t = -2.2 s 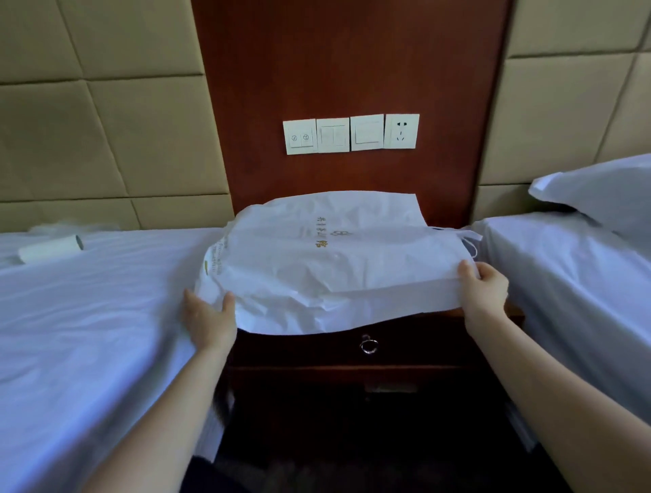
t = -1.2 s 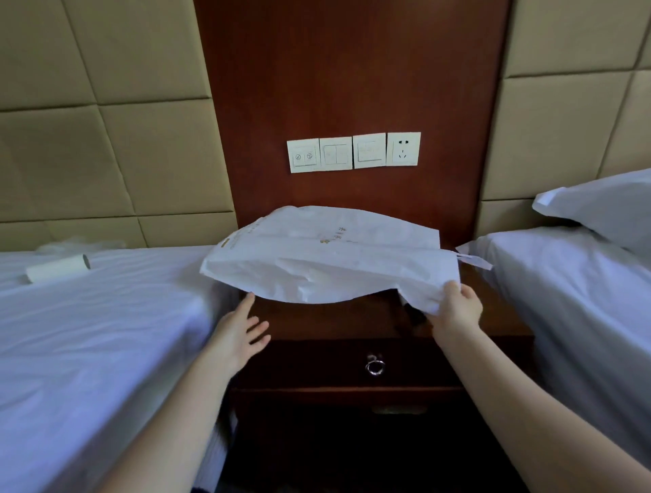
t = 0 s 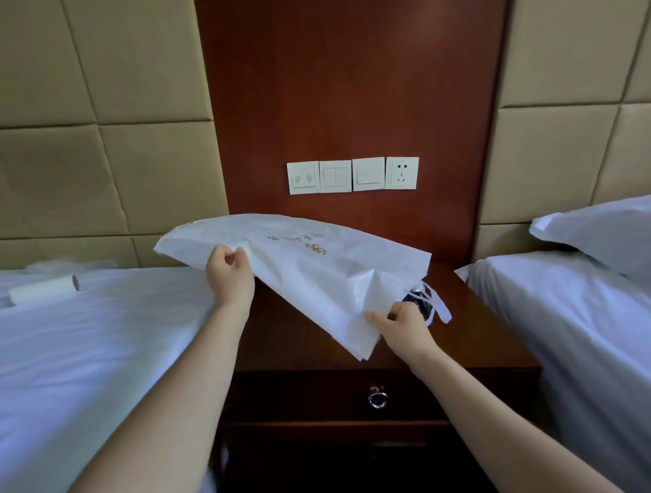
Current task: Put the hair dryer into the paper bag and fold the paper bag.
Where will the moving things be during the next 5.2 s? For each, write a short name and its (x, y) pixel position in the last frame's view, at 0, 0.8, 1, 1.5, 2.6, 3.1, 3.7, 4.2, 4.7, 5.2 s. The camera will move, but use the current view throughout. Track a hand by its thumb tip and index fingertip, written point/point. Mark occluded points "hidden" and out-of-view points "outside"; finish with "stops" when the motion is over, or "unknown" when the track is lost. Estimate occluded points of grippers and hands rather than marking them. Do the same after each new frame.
white paper bag with gold logo: (305, 266) (263, 303) (264, 305) (271, 320) (266, 317) (258, 318) (260, 325) (258, 321) (264, 332) (249, 358)
silver and black hair dryer: (419, 301) (419, 301) (419, 301) (419, 301) (419, 301) (396, 290) (416, 299) (441, 296) (374, 321) (301, 303)
left hand: (235, 252)/(235, 264) (327, 341)/(307, 289) (331, 329)/(298, 273) (260, 293)/(268, 289) (260, 254)/(243, 276) (251, 253)/(238, 276) (251, 262)/(240, 285) (244, 254)/(235, 280) (285, 245)/(268, 266) (259, 193)/(224, 209)
right hand: (369, 314)/(368, 327) (320, 291)/(313, 288) (335, 285)/(304, 285) (324, 275)/(311, 261) (416, 298)/(435, 291) (387, 313)/(425, 297) (404, 313)/(423, 317) (418, 291)/(414, 296) (357, 328)/(371, 302) (296, 312)/(324, 296)

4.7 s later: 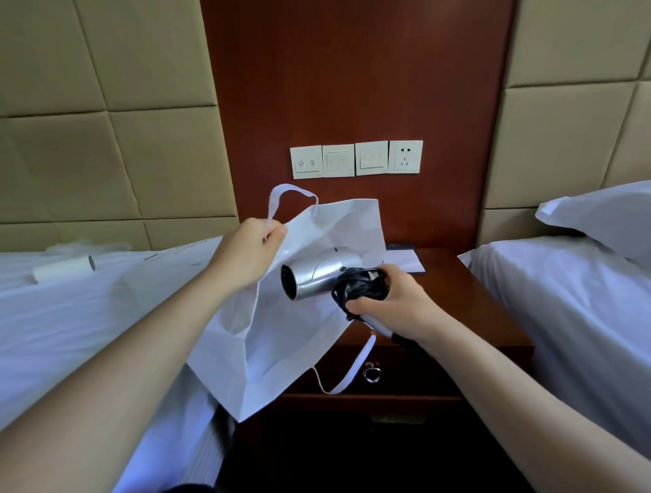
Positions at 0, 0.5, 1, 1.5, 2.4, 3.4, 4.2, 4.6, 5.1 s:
white paper bag with gold logo: (259, 305) (241, 324) (210, 308) (184, 314) (227, 380) (250, 373) (283, 374) (278, 372) (274, 361)
silver and black hair dryer: (346, 285) (296, 277) (279, 275) (248, 282) hidden hidden hidden hidden hidden
left hand: (280, 224)/(262, 243) (251, 172)/(216, 186) (266, 177)/(223, 193) (228, 180)/(186, 197) (283, 310)/(249, 330) (279, 371)/(277, 367) (330, 375)/(328, 341) (262, 408)/(254, 391) (274, 327)/(276, 299)
right hand: (347, 303)/(363, 280) (293, 289)/(321, 276) (262, 269)/(313, 284) (224, 299)/(228, 296) (324, 349)/(308, 340) (372, 358)/(379, 371) (412, 353)/(401, 357) (412, 381)/(417, 391) (288, 317)/(278, 293)

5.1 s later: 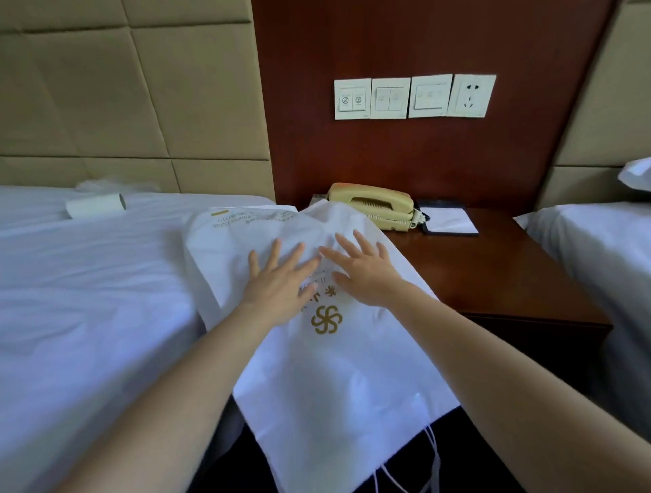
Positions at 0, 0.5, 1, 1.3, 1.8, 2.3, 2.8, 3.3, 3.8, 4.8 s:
white paper bag with gold logo: (315, 315) (315, 325) (318, 324) (321, 323) (322, 311) (296, 255) (286, 248) (298, 227) (288, 211) (381, 264)
left hand: (317, 281)/(319, 251) (283, 322)/(277, 290) (258, 400)/(268, 367) (268, 398)/(286, 358) (253, 337)/(272, 353) (223, 274)/(266, 282) (285, 280)/(275, 245) (230, 241)/(235, 243) (210, 210)/(214, 212) (291, 252)/(289, 269)
right hand: (332, 271)/(321, 244) (357, 284)/(352, 267) (442, 324)/(469, 336) (440, 348)/(436, 351) (462, 269)/(439, 267) (398, 215)/(383, 198) (370, 198)/(376, 196) (391, 221)/(402, 198) (375, 203)/(373, 223) (501, 244)/(503, 270)

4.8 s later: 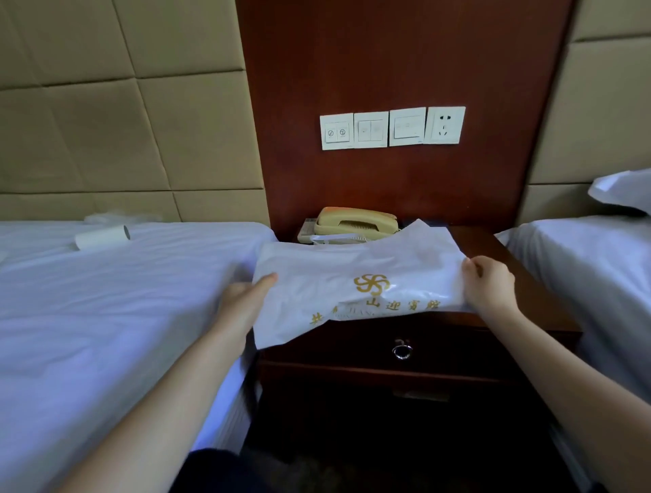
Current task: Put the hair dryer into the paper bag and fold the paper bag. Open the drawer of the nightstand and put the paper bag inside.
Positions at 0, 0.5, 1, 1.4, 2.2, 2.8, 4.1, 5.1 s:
white paper bag with gold logo: (361, 283) (362, 285) (358, 302) (357, 298) (353, 300) (344, 305) (340, 289) (258, 285)
left hand: (277, 274)/(276, 290) (248, 274)/(251, 290) (263, 302)/(257, 318) (273, 289)/(283, 283) (345, 288)/(335, 269) (349, 348)/(352, 354) (352, 272)/(350, 273) (266, 264)/(276, 264)
right hand: (471, 260)/(474, 284) (478, 263)/(480, 286) (457, 279)/(460, 288) (438, 267)/(428, 265) (364, 276)/(364, 265) (371, 307)/(382, 290) (442, 280)/(426, 267) (404, 345)/(398, 356)

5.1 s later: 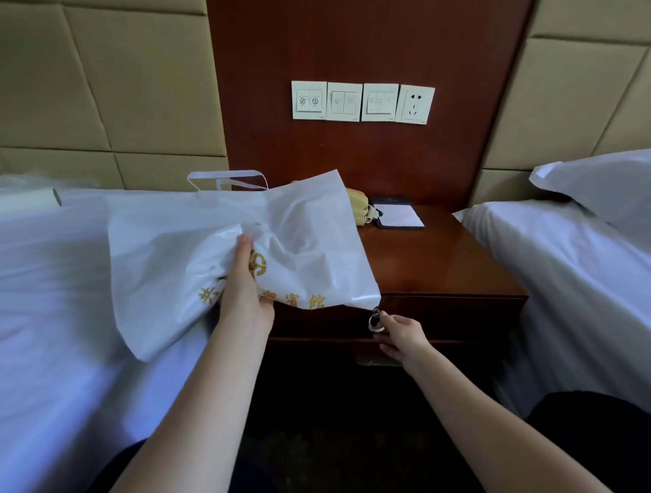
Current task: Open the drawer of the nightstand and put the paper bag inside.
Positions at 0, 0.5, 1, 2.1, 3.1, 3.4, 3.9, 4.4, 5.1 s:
white paper bag with gold logo: (239, 254) (231, 274) (253, 305) (353, 302) (388, 364) (375, 364) (378, 365) (378, 386) (370, 383)
wooden drawer with ring pull: (377, 319) (387, 367) (407, 440) (414, 467) stops
left hand: (249, 232)/(257, 233) (248, 255)/(256, 254) (272, 289)/(281, 289) (292, 294)/(326, 283) (310, 360)/(313, 372) (303, 364)/(302, 375) (344, 328)/(330, 305) (385, 340)/(384, 322) (376, 333)/(365, 315)
right hand: (379, 313)/(375, 324) (397, 339)/(402, 363) (418, 362)/(419, 408) (488, 322)/(467, 314) (498, 352)/(490, 365) (476, 361)/(475, 374) (465, 305)/(465, 290) (395, 319)/(376, 297) (394, 307)/(396, 298)

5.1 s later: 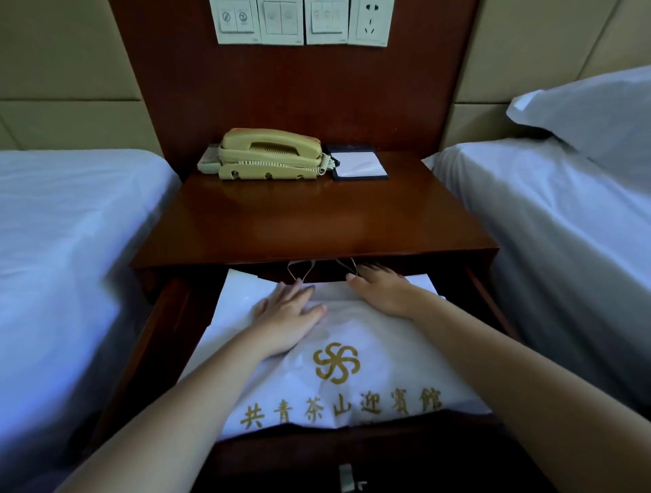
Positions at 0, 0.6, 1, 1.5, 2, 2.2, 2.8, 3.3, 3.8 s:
white paper bag with gold logo: (334, 351) (329, 329) (322, 311) (322, 298) (327, 309) (329, 311) (326, 279) (326, 279) hidden
wooden drawer with ring pull: (348, 470) (348, 470) (348, 470) (348, 470) (348, 470) (348, 470) (337, 364) (329, 301) (327, 281)
left hand: (325, 304)/(316, 283) (338, 412)/(354, 340) (327, 359)/(340, 299) (317, 310)/(323, 279) (324, 361)/(332, 348) (297, 362)/(284, 373) (313, 362)/(291, 329) (316, 294)/(291, 246) (309, 278)/(292, 241)
right hand: (347, 273)/(352, 261) (399, 419)/(372, 337) (374, 365)/(362, 294) (375, 308)/(374, 293) (392, 352)/(371, 338) (400, 379)/(381, 344) (381, 356)/(370, 299) (362, 290)/(370, 227) (354, 271)/(375, 238)

